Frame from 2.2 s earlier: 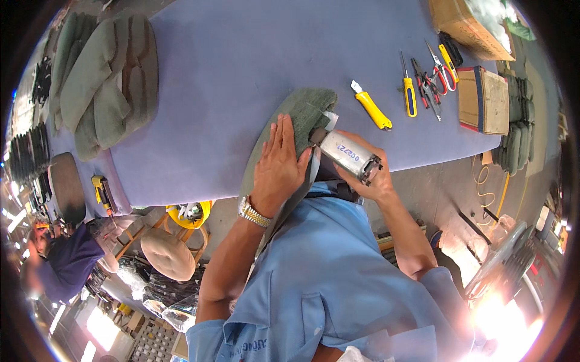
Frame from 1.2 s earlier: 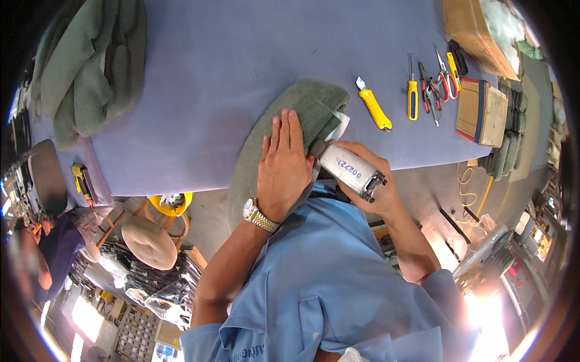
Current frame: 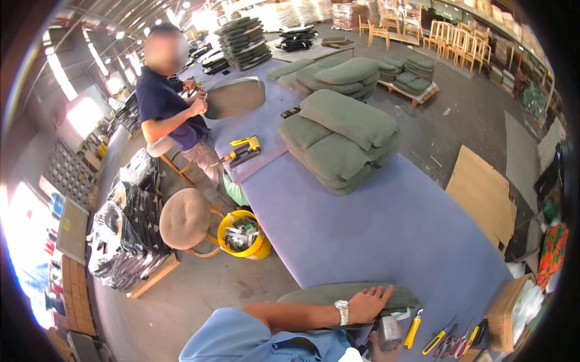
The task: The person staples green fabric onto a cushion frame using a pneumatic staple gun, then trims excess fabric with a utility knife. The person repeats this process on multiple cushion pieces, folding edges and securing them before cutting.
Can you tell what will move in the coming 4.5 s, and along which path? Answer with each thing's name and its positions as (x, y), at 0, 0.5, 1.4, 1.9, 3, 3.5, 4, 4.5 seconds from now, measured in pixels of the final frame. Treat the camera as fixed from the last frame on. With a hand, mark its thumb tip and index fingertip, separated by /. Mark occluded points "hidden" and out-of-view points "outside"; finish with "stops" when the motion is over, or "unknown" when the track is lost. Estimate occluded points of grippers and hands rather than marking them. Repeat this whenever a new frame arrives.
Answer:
green fabric cushion: (349, 297) (366, 297) (354, 306) (364, 301) stops
silver pneumatic staple gun: (388, 332) (398, 309) (392, 329) (388, 334) (381, 339) (380, 339) (376, 339) (375, 341)
left hand: (373, 313)/(389, 286) (366, 298)/(372, 283) (377, 300)/(382, 290) (368, 320)/(380, 293) (363, 317)/(375, 290) (356, 317)/(376, 290) (356, 315)/(375, 289) (361, 319)/(375, 292)
right hand: (372, 334)/(390, 323) (384, 319)/(395, 315) (378, 333)/(393, 323) (376, 337)/(389, 322) (369, 340)/(386, 320) (366, 341)/(384, 321) (362, 341)/(381, 321) (363, 344)/(378, 324)

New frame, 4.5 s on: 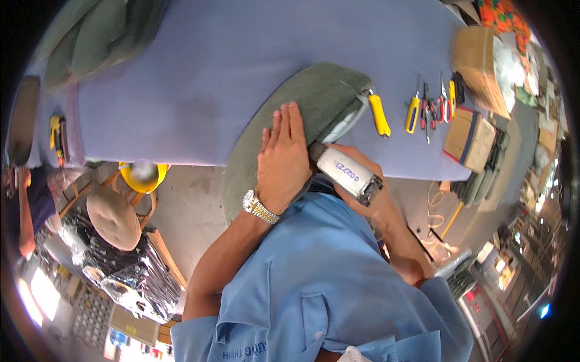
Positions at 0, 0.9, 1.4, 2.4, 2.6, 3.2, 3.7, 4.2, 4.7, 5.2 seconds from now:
green fabric cushion: (288, 131) (307, 111) (304, 112) (317, 103) (318, 102) (316, 104) (314, 101) (315, 114) (313, 111) (316, 106)
silver pneumatic staple gun: (347, 173) (369, 110) (364, 113) (365, 146) (368, 144) (362, 147) (360, 157) (359, 145) (360, 145) (352, 160)
left hand: (305, 150)/(292, 106) (339, 125)/(348, 78) (324, 95)/(312, 73) (319, 129)/(303, 83) (316, 129)/(306, 81) (315, 131)/(309, 81) (312, 132)/(307, 82) (317, 119)/(312, 72) (320, 140)/(305, 95) (303, 143)/(292, 94)
right hand: (335, 186)/(332, 146) (356, 121)/(369, 100) (353, 128)/(358, 111) (354, 160)/(356, 117) (354, 160)/(355, 116) (347, 160)/(348, 121) (348, 166)/(349, 128) (346, 159)/(347, 128) (345, 156)/(347, 128) (339, 167)/(342, 134)

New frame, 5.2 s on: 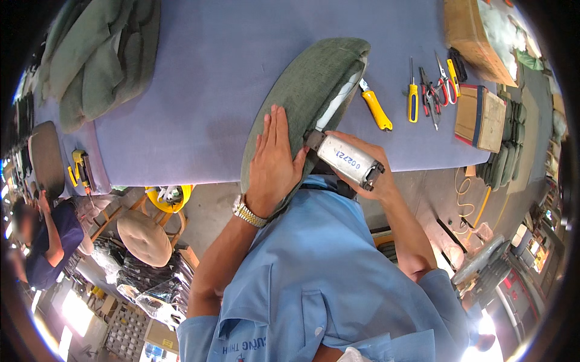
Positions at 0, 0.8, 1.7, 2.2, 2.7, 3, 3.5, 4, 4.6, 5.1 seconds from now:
green fabric cushion: (304, 113) (301, 116) (301, 116) (299, 117) (300, 112) (297, 110) (299, 113) (296, 112) (282, 124) (295, 122)
silver pneumatic staple gun: (346, 159) (344, 169) (336, 166) (332, 163) (329, 178) (331, 177) (328, 186) (327, 187) (321, 174) (343, 158)
left hand: (299, 151)/(278, 107) (301, 158)/(283, 113) (302, 157)/(293, 101) (297, 163)/(273, 118) (289, 166)/(265, 126) (291, 168)/(267, 127) (286, 173)/(269, 129) (289, 168)/(268, 125) (286, 168)/(273, 117) (282, 152)/(272, 123)
right hand: (336, 168)/(331, 135) (335, 185)/(326, 140) (327, 176)/(320, 143) (325, 178)/(316, 140) (329, 200)/(316, 147) (329, 207)/(314, 146) (324, 214)/(313, 154) (327, 218)/(315, 156) (311, 187)/(303, 152) (328, 177)/(323, 148)

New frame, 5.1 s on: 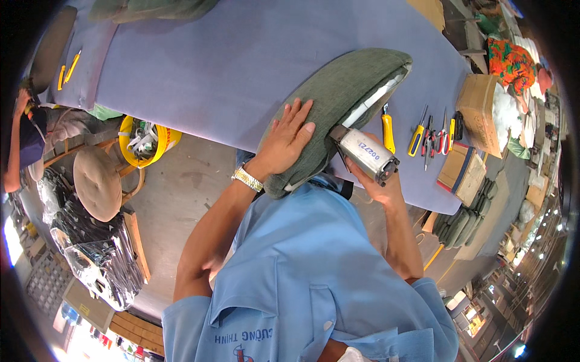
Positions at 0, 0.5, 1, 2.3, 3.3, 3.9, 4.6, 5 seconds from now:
green fabric cushion: (333, 109) (335, 97) (336, 96) (334, 100) (332, 103) (331, 106) (331, 107) (325, 109)
silver pneumatic staple gun: (365, 154) (352, 161) (349, 165) (346, 173) (340, 182) (338, 187) (337, 185) (333, 178)
left hand: (314, 128)/(307, 103) (306, 148)/(301, 103) (309, 150)/(302, 105) (314, 159)/(310, 103) (299, 166)/(288, 119) (298, 167)/(291, 119) (298, 163)/(293, 117) (296, 175)/(283, 119)
right hand: (346, 166)/(350, 140) (345, 176)/(343, 134) (342, 183)/(338, 136) (336, 187)/(335, 146) (333, 199)/(330, 152) (330, 202)/(328, 155) (323, 195)/(323, 158) (323, 186)/(320, 154)

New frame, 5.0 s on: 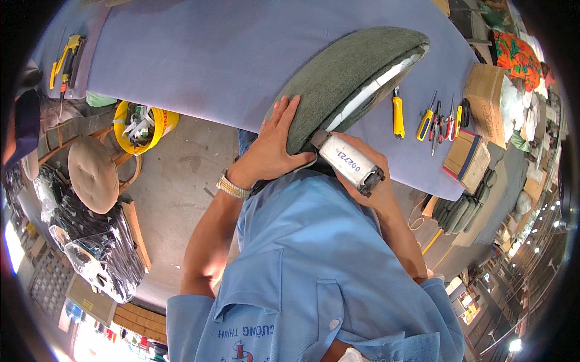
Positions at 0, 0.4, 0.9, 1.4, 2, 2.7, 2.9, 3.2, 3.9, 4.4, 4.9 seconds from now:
green fabric cushion: (340, 89) (341, 87) (341, 86) (340, 86) (329, 80) (337, 82) (334, 83) (334, 87) stops
silver pneumatic staple gun: (349, 161) (345, 171) (338, 172) (337, 176) (318, 157) (298, 156) (292, 164) (288, 163) (299, 166) (290, 165) (281, 165)
left hand: (308, 157)/(294, 98) (300, 153)/(286, 102) (297, 155)/(282, 104) (292, 156)/(284, 107) (265, 119)/(270, 82) (258, 136)/(272, 80) (255, 136)/(267, 81) (252, 140)/(270, 86) (256, 142)/(270, 92) (251, 138)/(271, 93) (253, 143)/(262, 88)
right hand: (338, 170)/(336, 136) (331, 176)/(335, 139) (326, 182)/(328, 142) (323, 189)/(323, 147) (302, 171)/(312, 127) (283, 173)/(299, 129) (278, 179)/(294, 132) (274, 180)/(289, 133) (285, 174)/(299, 137) (276, 177)/(289, 135) (270, 188)/(283, 133)

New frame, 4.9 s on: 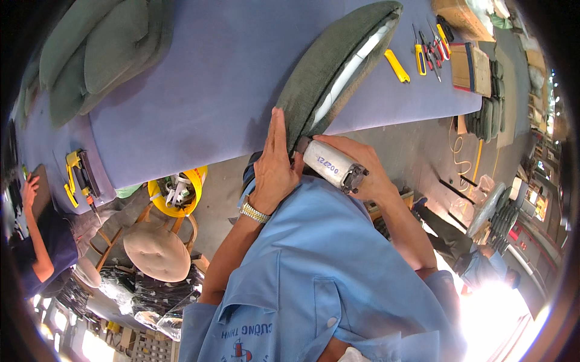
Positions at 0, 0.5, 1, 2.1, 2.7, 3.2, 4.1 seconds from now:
green fabric cushion: (332, 72) (332, 74) (331, 80) (246, 65) (254, 63) stops
silver pneumatic staple gun: (333, 164) (366, 165) (378, 86) stops
left hand: (296, 155)/(279, 109) (302, 150)/(276, 112) (317, 155)/(272, 127) (194, 150)/(188, 148) (290, 163)/(285, 161) (292, 161)/(284, 162) (284, 154)/(275, 151)
right hand: (330, 184)/(319, 137) (357, 182)/(355, 141) (380, 86)/(383, 69) (347, 8)/(340, 8) (335, 155)/(334, 148) (329, 149)/(332, 145) (351, 121)/(348, 124)

